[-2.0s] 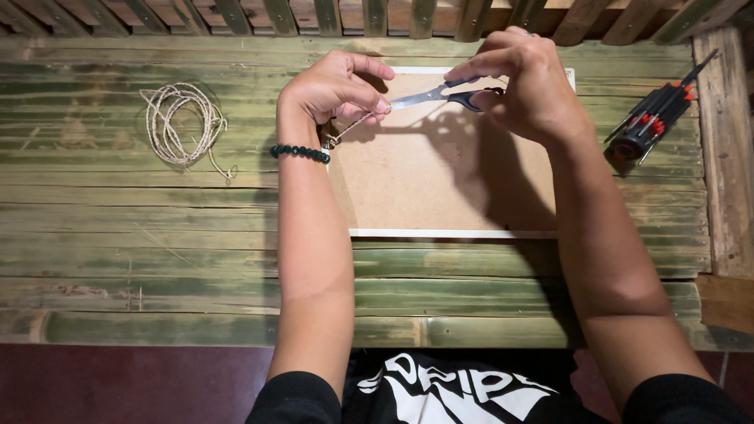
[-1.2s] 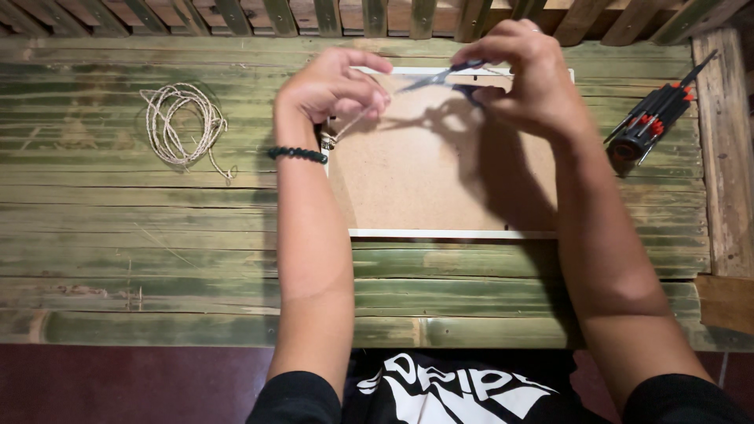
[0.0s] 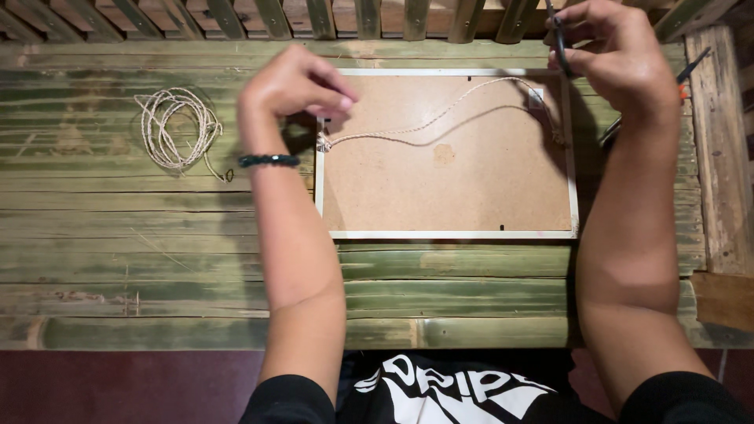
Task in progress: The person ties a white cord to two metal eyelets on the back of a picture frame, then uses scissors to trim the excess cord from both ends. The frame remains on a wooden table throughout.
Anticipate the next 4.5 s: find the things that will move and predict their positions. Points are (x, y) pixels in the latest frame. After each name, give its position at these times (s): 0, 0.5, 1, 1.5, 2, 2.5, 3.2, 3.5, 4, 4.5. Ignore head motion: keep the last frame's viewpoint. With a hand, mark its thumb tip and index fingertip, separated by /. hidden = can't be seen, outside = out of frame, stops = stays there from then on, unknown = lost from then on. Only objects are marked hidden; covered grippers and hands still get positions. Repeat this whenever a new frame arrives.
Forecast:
black-handled scissors: (557, 38) (557, 39) (553, 38) (550, 38) (481, 42) (422, 77) (424, 77) (421, 78) (428, 72) (440, 57)
white hanging cord: (448, 108) (355, 120) (436, 86) (433, 91) (431, 92) (421, 86) (420, 87) (420, 90) (422, 83) (413, 78)
left hand: (348, 107)/(355, 93) (399, 99)/(400, 94) (364, 70)/(374, 74) (348, 76)/(364, 57) (348, 83)/(353, 48) (356, 88)/(360, 52) (357, 89)/(361, 52) (356, 90)/(360, 53) (355, 84)/(357, 51) (356, 84)/(358, 51)
right hand: (558, 54)/(556, 19) (554, 52)/(553, 23) (555, 54)/(548, 23) (554, 55)/(545, 25) (502, 61)/(497, 23) (453, 86)/(429, 54) (459, 78)/(432, 51) (457, 85)/(430, 55) (454, 73)/(436, 58) (440, 74)/(428, 36)

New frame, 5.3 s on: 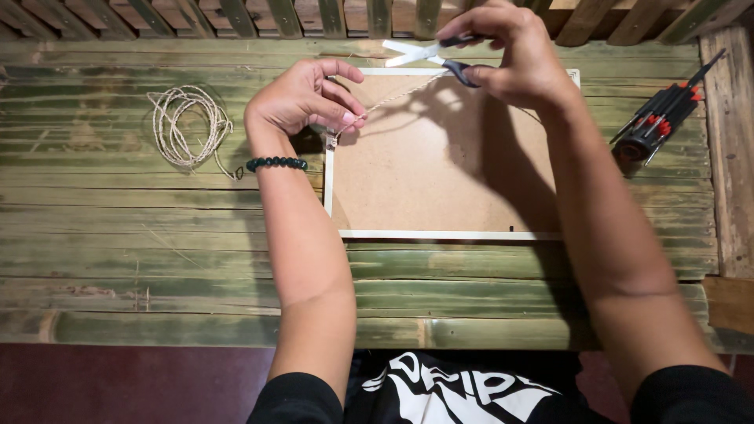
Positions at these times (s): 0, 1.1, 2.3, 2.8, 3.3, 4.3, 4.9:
black-handled scissors: (439, 55) (420, 88) (439, 48) (449, 47) (447, 48) (431, 71) (431, 71)
white hanging cord: (424, 85) (413, 99) (421, 84) (423, 81) (424, 77) (421, 85) (422, 85)
left hand: (348, 121)/(360, 80) (352, 121)/(366, 81) (353, 115)/(367, 79) (369, 98)/(374, 95) (367, 97)/(373, 93) (371, 97)/(376, 96) (373, 97)/(378, 97)
right hand: (463, 74)/(445, 38) (456, 86)/(419, 65) (463, 74)/(441, 38) (471, 69)/(448, 34) (470, 70)/(448, 34) (465, 63)/(450, 37) (461, 59)/(448, 31)

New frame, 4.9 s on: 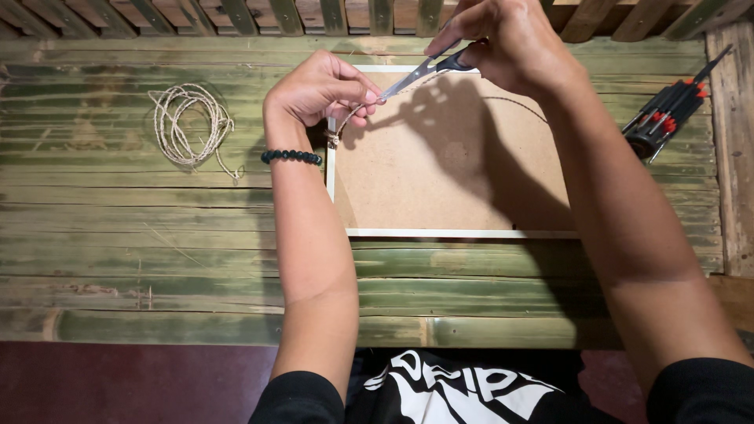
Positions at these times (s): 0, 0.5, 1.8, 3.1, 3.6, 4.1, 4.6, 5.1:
right hand: (461, 57)/(449, 28) (466, 64)/(430, 49) (461, 40)/(436, 46) (469, 51)/(439, 49) (470, 64)/(432, 46) (466, 55)/(436, 47) (464, 63)/(445, 43) (475, 76)/(451, 46)

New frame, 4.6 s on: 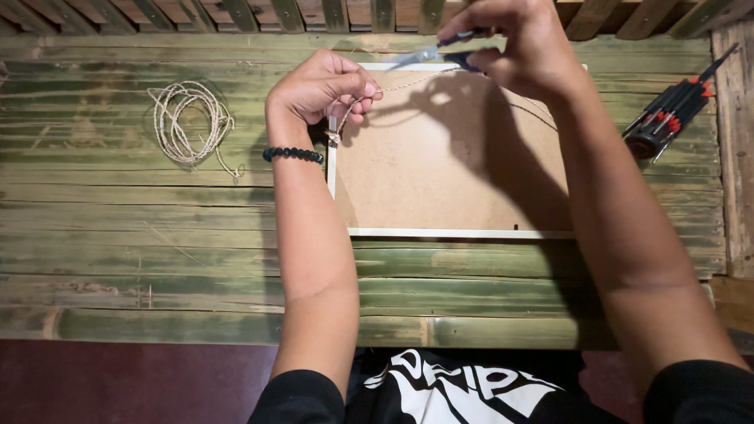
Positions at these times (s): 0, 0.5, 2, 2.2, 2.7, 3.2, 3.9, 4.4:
black-handled scissors: (436, 54) (446, 63) (437, 75) (438, 74) (493, 20) (513, 36) (531, 41) (534, 38)
white hanging cord: (430, 75) (429, 76) (357, 98) (354, 100) (446, 81) (451, 84) (451, 90) (452, 95)
left hand: (372, 86)/(376, 91) (377, 89)/(376, 91) (377, 87)/(377, 89) (377, 87)/(375, 90) (374, 88)/(372, 89) (362, 99)/(378, 74) (356, 125)/(379, 91) (349, 126)/(373, 93)
right hand: (467, 61)/(447, 40) (477, 74)/(453, 44) (475, 76)/(445, 55) (476, 77)/(445, 56) (498, 28)/outside (518, 61)/(497, 31) (539, 57)/(518, 23) (545, 57)/(524, 20)

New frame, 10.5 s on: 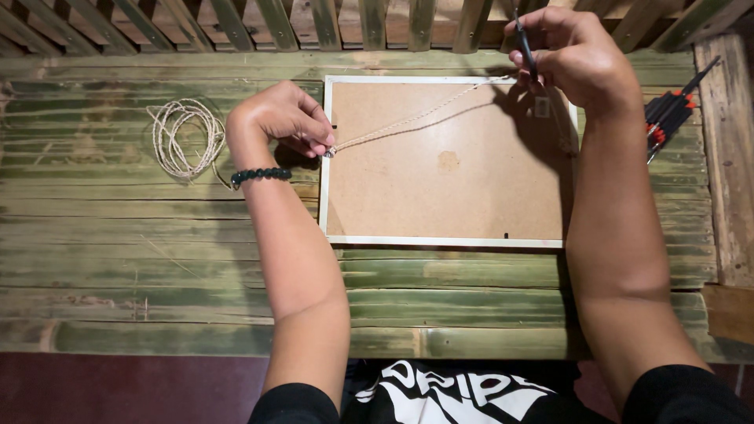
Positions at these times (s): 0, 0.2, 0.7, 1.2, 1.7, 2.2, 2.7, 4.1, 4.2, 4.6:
black-handled scissors: (524, 48) (524, 46) (523, 46) (525, 45) (535, 29) (543, 28) (579, 25) (510, 56) (512, 61) (511, 62)
white hanging cord: (445, 102) (445, 103) (447, 103) (448, 101) (460, 95) (472, 85) (465, 86) (449, 70) (452, 71) (457, 69)
white picture frame: (448, 160) (448, 160) (448, 160) (448, 160) (448, 160) (448, 160) (446, 155) (422, 152) stops
left hand: (329, 139)/(328, 135) (328, 137)/(328, 135) (330, 138)/(330, 133) (331, 138)/(331, 135) (469, 77)/(467, 63) (464, 78)/(469, 77) (452, 76)/(458, 82) (430, 61)/(440, 66) (438, 62)/(446, 68) (436, 57)/(448, 66)
right hand: (530, 63)/(514, 30) (529, 60)/(515, 30) (530, 64)/(513, 30) (527, 59)/(513, 27) (530, 45)/(516, 7) (553, 50)/(537, 14) (585, 42)/(581, 9) (533, 80)/(515, 48) (532, 85)/(513, 54) (536, 78)/(517, 45)

